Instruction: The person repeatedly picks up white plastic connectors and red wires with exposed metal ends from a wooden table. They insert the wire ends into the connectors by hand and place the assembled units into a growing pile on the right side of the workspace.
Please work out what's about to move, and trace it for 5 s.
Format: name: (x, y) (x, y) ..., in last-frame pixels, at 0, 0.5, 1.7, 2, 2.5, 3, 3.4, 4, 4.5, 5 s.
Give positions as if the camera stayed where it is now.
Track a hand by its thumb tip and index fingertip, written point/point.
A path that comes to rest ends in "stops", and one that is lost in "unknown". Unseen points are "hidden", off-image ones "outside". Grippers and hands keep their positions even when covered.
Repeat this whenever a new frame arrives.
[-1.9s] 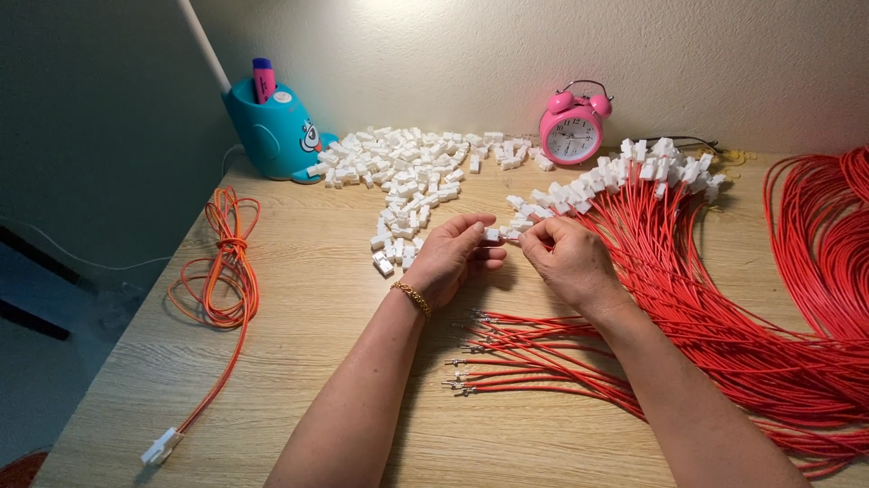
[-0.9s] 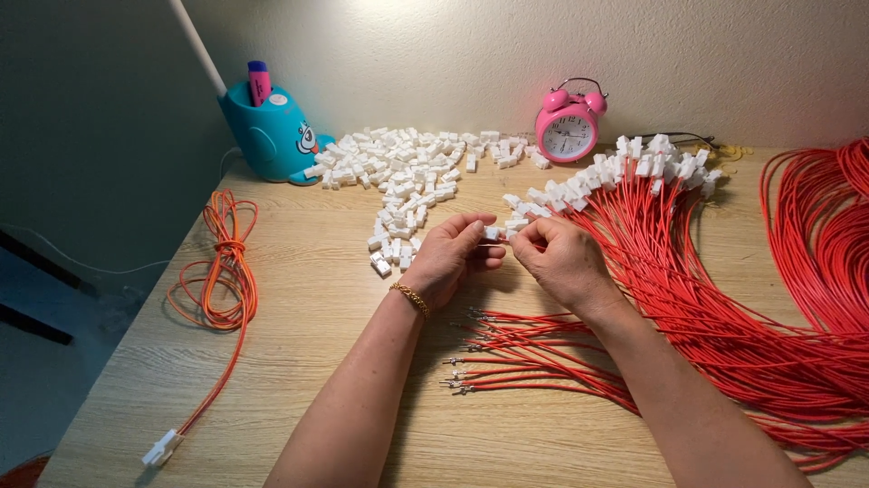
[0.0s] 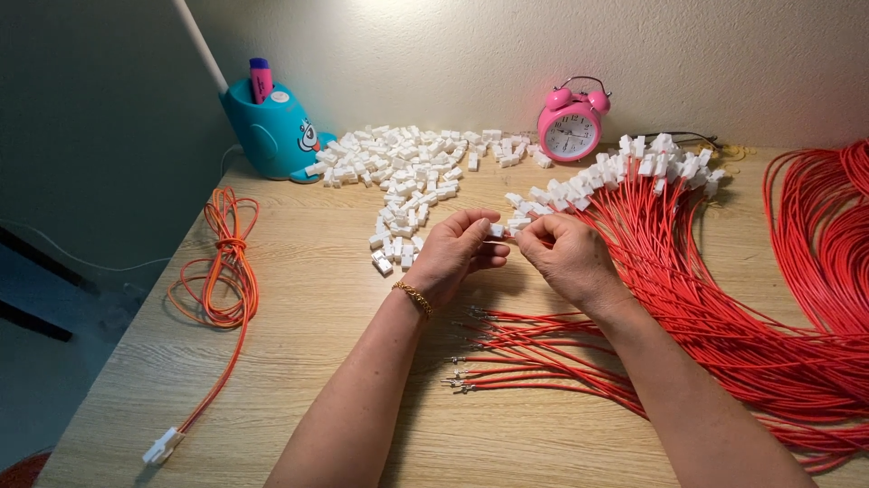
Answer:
red wire with metal tip: hidden hidden hidden hidden hidden hidden (498, 315) (511, 275) (517, 253) (512, 249)
left hand: (488, 220)/(498, 214) (474, 217)/(483, 211) (492, 222)/(502, 217) (493, 221)/(503, 216) (500, 224)/(508, 219) (445, 194)/(446, 184) (411, 216)/(407, 207) (433, 254)/(431, 251) (450, 252)/(456, 235) (506, 254)/(505, 248)
right hand: (523, 238)/(524, 242) (527, 240)/(530, 245) (522, 242)/(526, 245) (521, 240)/(527, 245) (521, 239)/(525, 243) (538, 221)/(548, 200) (509, 311)/(514, 310) (510, 292)/(520, 303) (519, 260)/(519, 257) (517, 257)/(516, 254)

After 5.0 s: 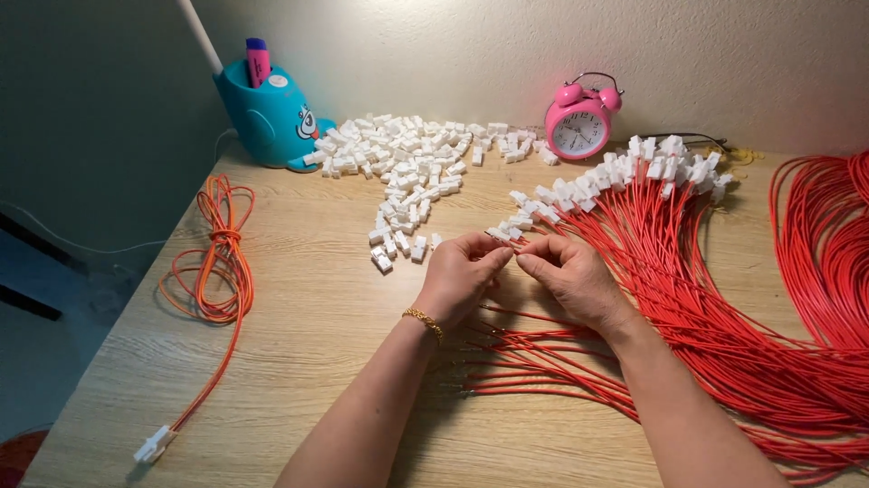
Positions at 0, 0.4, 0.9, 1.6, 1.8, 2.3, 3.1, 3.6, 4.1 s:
white plastic connector: hidden hidden (489, 249) (488, 253) (492, 248) (499, 251) (503, 255) stops
red wire with metal tip: (520, 244) (525, 245) (554, 237) (547, 240) (556, 239) (556, 237) (551, 236) (546, 238) (543, 241)
left hand: (510, 254)/(508, 247) (506, 249)/(505, 248) (493, 257)/(493, 224) (494, 257)/(492, 231) (494, 253)/(494, 228) (498, 253)/(498, 229) (505, 255)/(499, 235) stops
right hand: (521, 258)/(520, 254) (529, 252)/(529, 249) (536, 255)/(540, 256) (536, 253)/(536, 259) (538, 252)/(541, 255) (534, 258)/(537, 259) (536, 262)/(536, 261) (531, 264)/(533, 263) (528, 267)/(530, 267)

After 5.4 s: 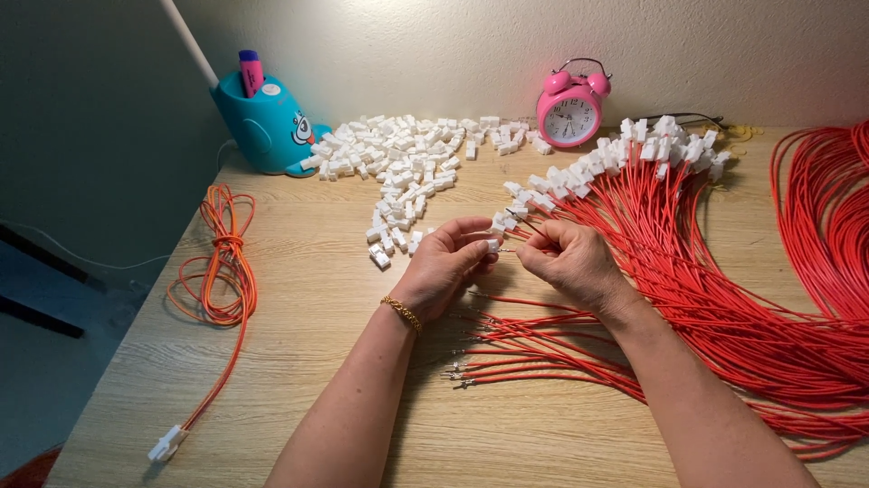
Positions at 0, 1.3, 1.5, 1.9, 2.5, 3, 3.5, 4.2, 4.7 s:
red wire with metal tip: (535, 229) (541, 207) (524, 217) (498, 240) (503, 234) (501, 241) (503, 241) (502, 242) (517, 238)
white plastic connector: hidden hidden hidden hidden (462, 225) (465, 225) (472, 228) (487, 236) (493, 228)
left hand: (489, 243)/(491, 221) (439, 244)/(422, 224) (445, 252)/(427, 233) (448, 248)/(428, 225) (460, 222)/(458, 208) (459, 222)/(456, 211) (467, 226)/(461, 214) (483, 233)/(475, 222) (422, 209)/(425, 191)
right hand: (522, 254)/(525, 253) (529, 218)/(523, 208) (519, 223)/(527, 219) (501, 250)/(506, 248) (503, 239)/(508, 231) (509, 249)/(511, 251) (511, 250)/(515, 252) (509, 254)/(514, 257) (532, 227)/(538, 207)

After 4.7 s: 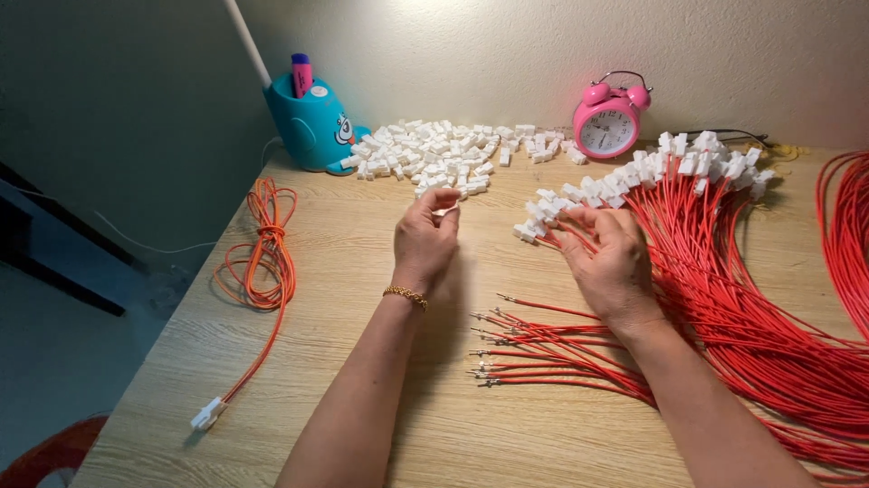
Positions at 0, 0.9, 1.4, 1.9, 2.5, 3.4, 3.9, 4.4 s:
white plastic connector: hidden hidden (496, 236) (500, 234) (505, 235) (512, 236) (523, 239) (522, 239)
left hand: (456, 210)/(460, 194) (492, 220)/(491, 216) (488, 228)/(494, 218) (490, 231)/(491, 221) (494, 232)/(493, 223) (502, 236)/(502, 221) (514, 234)/(511, 222) (516, 237)/(511, 225)
right hand: (564, 234)/(572, 214) (546, 257)/(551, 272) (550, 251)/(550, 250) (547, 256)/(547, 257) stops

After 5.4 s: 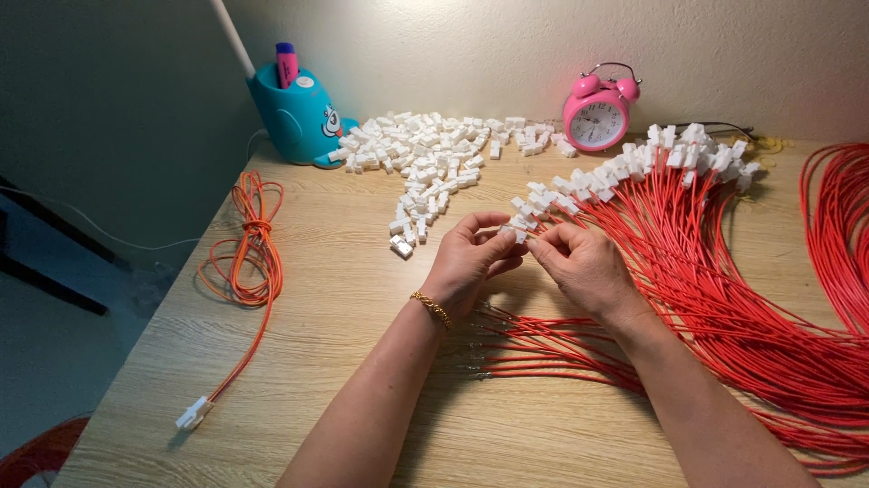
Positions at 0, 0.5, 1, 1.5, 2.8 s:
red wire with metal tip: hidden (519, 317) (516, 309) (533, 240) (525, 238)
left hand: (516, 234)/(508, 220) (420, 203)/(421, 196) (432, 241)/(412, 223) (482, 225)/(480, 210) (502, 225)/(493, 209)
right hand: (534, 244)/(537, 247) (528, 303)/(533, 306) (521, 310)/(540, 318) (538, 243)/(537, 240) (535, 242)/(536, 242)

